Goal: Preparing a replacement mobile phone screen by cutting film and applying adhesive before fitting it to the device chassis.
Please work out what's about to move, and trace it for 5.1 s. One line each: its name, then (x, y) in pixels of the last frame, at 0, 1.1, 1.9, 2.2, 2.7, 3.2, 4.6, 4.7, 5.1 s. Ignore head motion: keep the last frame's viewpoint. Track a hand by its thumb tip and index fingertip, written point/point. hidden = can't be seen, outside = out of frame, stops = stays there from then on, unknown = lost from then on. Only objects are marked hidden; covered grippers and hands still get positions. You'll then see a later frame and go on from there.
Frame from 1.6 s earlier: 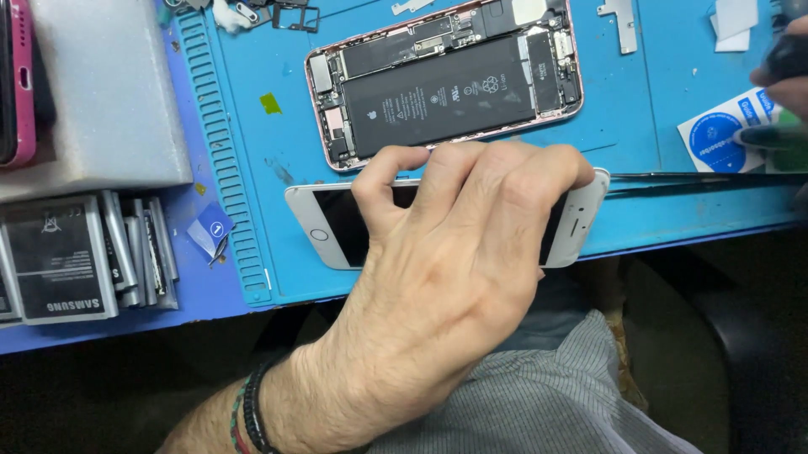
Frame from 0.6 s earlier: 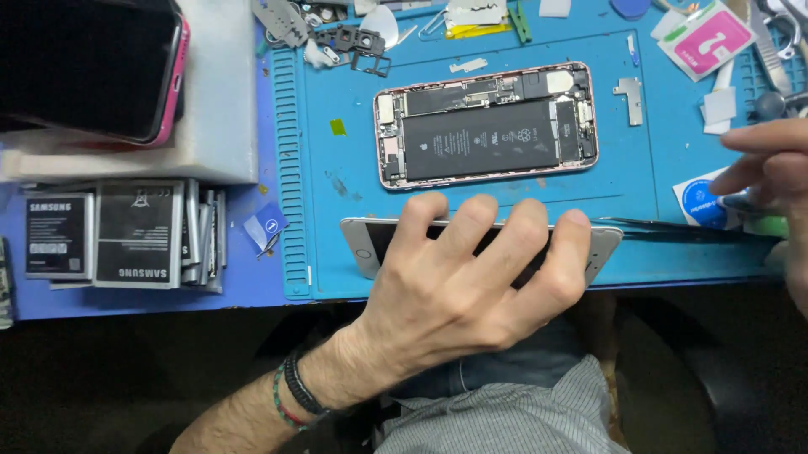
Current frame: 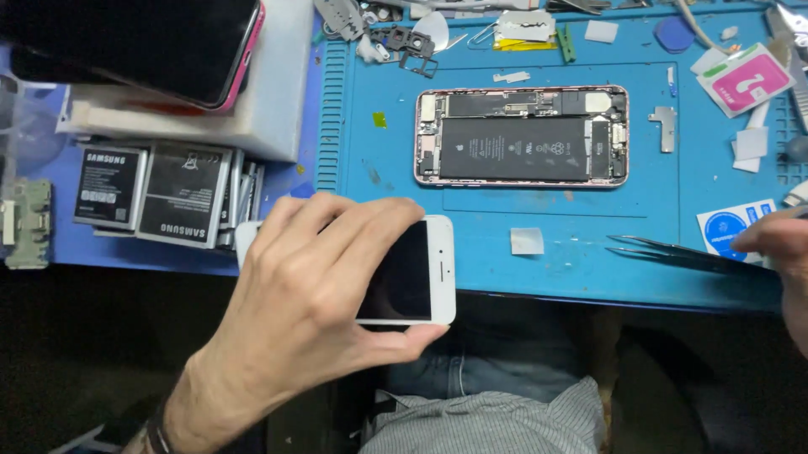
white phone screen assembly: (360, 270) (382, 242) stops
dark plastic film strip: hidden (746, 259) (596, 344) (455, 387) (468, 391) (479, 394) hidden hidden (587, 358)
small white cleaning wipe: (526, 241) (526, 241) (526, 241) (526, 241) (526, 241) (526, 241) (596, 311) (606, 316) (617, 324)
left hand: (444, 311)/(409, 225) (470, 302)/(438, 201) (443, 354)/(425, 274) (484, 390)/(468, 358) (426, 423)/(431, 417) (491, 381)/(496, 373) (570, 361)/(559, 335) (570, 357)/(557, 338) (573, 360)/(559, 329)
right hand: (758, 251)/(737, 240) (683, 220)/(654, 227) (539, 321)/(530, 312) (474, 394)/(475, 366) (452, 416)/(455, 404) (502, 399)/(491, 381) (608, 335)/(612, 314) (619, 341)/(617, 324) (601, 352)/(605, 337)

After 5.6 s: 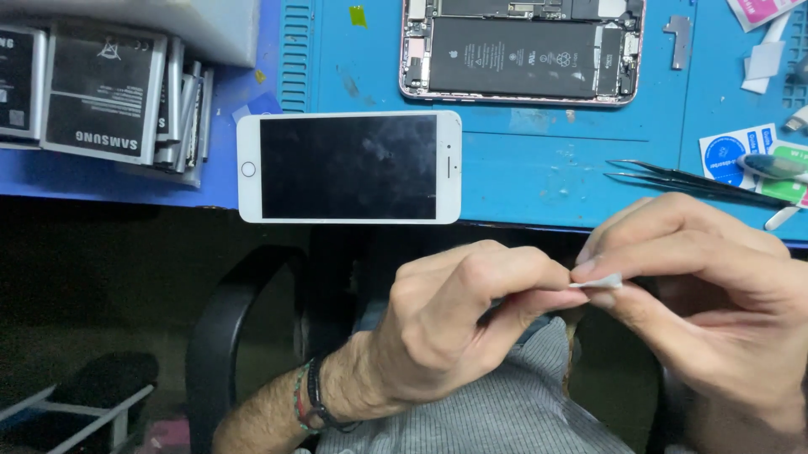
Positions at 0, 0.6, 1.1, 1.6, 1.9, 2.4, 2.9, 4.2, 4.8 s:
dark plastic film strip: (576, 269) (570, 246) (580, 232) (579, 277) (593, 246) (580, 269) (569, 289) (502, 296) (549, 227)
small white cleaning wipe: (598, 282) (662, 222) (612, 236) (603, 247) (617, 234) (616, 257) (616, 279) hidden (600, 210)
left hand: (571, 299)/(556, 272) (565, 260)/(560, 192) (572, 257)/(582, 204) (581, 257)/(581, 253) (580, 251)/(579, 253) (588, 268)/(595, 256) (568, 283)/(574, 282) (497, 315)/(470, 351) (541, 252)/(488, 292)
right hand: (588, 280)/(586, 270) (651, 239)/(706, 179) (647, 233)/(668, 231) (626, 229)/(641, 239) (639, 281)/(651, 238) (595, 277)/(616, 248) (590, 283)/(618, 258) unknown

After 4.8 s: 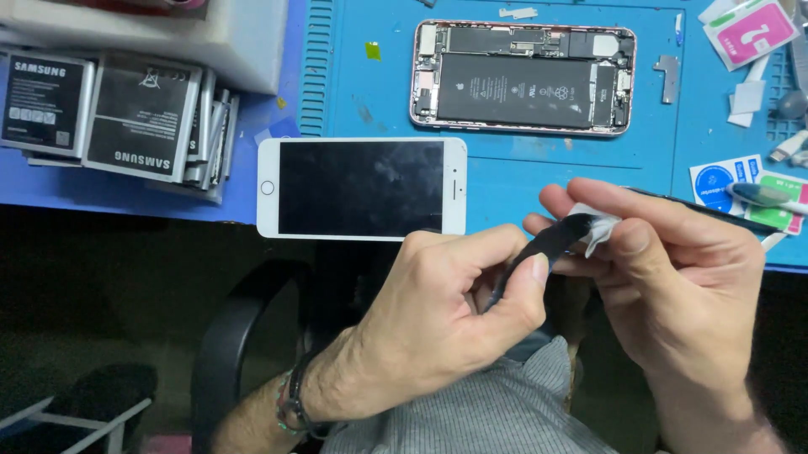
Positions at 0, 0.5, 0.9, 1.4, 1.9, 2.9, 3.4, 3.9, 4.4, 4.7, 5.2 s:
dark plastic film strip: (545, 246) (556, 274) (546, 281) (566, 280) (550, 244) (552, 237) (576, 283) (560, 285) (565, 290) stops
small white cleaning wipe: (596, 230) (612, 260) (612, 251) (611, 238) (611, 225) (578, 250) (612, 249) (609, 281) (584, 282) (610, 281) (603, 277)
left hand: (538, 269)/(489, 304) (556, 287)/(527, 309) (542, 298)/(513, 320) (546, 307)/(492, 333) (550, 274)/(500, 315) (556, 265)/(525, 308) (572, 294)/(536, 315) (554, 287)/(527, 308) (562, 296)/(525, 320) stops
right hand: (624, 228)/(585, 187) (560, 251)/(603, 233) (568, 256)/(577, 217) (631, 216)/(621, 217) (658, 211)/(610, 178) (597, 253)/(625, 209) (603, 266)/(613, 238) (581, 294)/(601, 266) (597, 291)/(630, 264) (581, 290)/(606, 256) (572, 288)/(598, 249)

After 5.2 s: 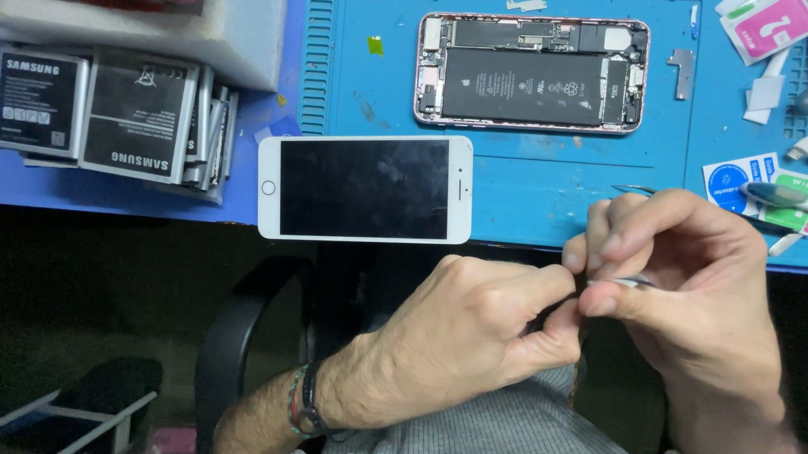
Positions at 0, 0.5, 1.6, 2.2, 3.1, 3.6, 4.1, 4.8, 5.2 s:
dark plastic film strip: (578, 290) (575, 284) (559, 253) (550, 289) (590, 281) (625, 273) (672, 287) (734, 305) (685, 315)
small white cleaning wipe: (615, 282) (616, 261) (604, 245) (706, 258) (771, 135) stops
left hand: (568, 305)/(534, 321) (550, 311)/(499, 344) (558, 284)/(518, 332) (553, 314)/(526, 332) (639, 284)/(592, 294) (664, 194)/(678, 131) (790, 142)/(803, 74) (781, 239)/(723, 266) (727, 232)/(662, 254)
right hand: (583, 295)/(611, 254) (659, 239)/(658, 213) (599, 242)/(638, 200) (743, 199)/(751, 197) outside outside outside/(802, 253) (714, 291)/(746, 259) (712, 373)/(673, 352)

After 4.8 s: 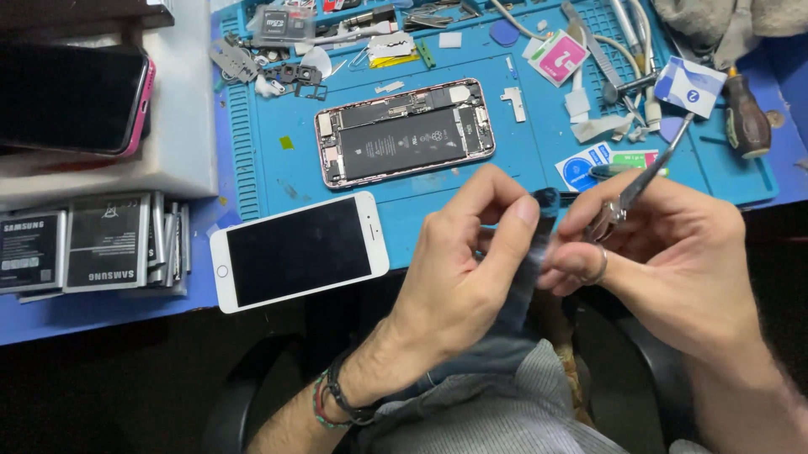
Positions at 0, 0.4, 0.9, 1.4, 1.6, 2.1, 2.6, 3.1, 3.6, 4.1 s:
dark plastic film strip: (530, 259) (506, 275) (512, 297) (512, 309) (499, 312) (477, 336) (476, 316) (514, 298) (500, 308) (501, 322)
small metal scissors: (614, 212) (537, 266) (526, 279) (525, 282) (526, 287) (533, 308) (555, 319) (553, 326) (547, 331) (542, 341)
left hand: (532, 206)/(521, 233) (502, 210)/(486, 237) (512, 233)/(495, 257) (518, 249)/(499, 270) (512, 251)/(495, 270) (511, 284)/(482, 299) (507, 300)/(505, 305) (508, 293)/(511, 310) (496, 296)/(491, 317) (492, 308)/(487, 324)
right hand: (552, 255)/(570, 225) (533, 312)/(536, 310) (533, 331)/(505, 306) (544, 332)/(517, 322) (540, 337)/(550, 340) (567, 354)/(578, 360) (574, 375)/(606, 366) (569, 380)/(594, 375) (572, 391)/(601, 376) (566, 404)/(593, 389)

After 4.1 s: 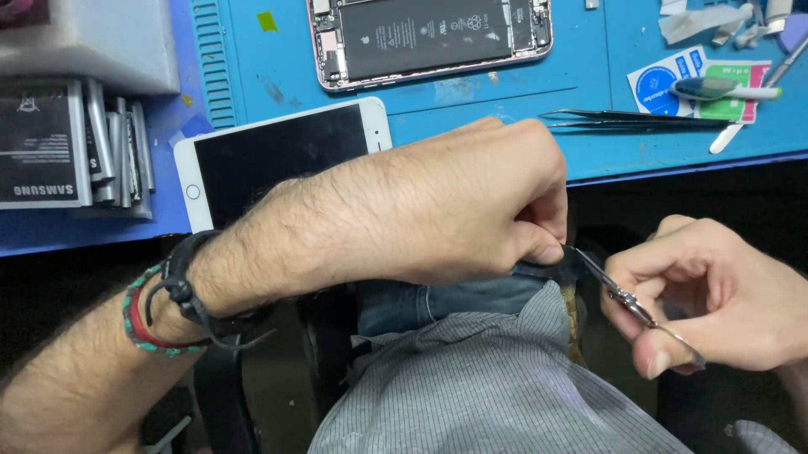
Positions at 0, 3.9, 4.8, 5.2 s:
dark plastic film strip: (555, 267) hidden (425, 280) (436, 279)
glue tube with white cap: hidden (739, 138) (468, 279) (472, 276)
left hand: (546, 249)/(535, 267) (381, 268)/(391, 267) (462, 272)/(441, 274) (456, 262)/(433, 273)
right hand: (626, 367)/(648, 347) (609, 237)/(580, 174) (444, 314)/(445, 201) (444, 324)/(464, 276)

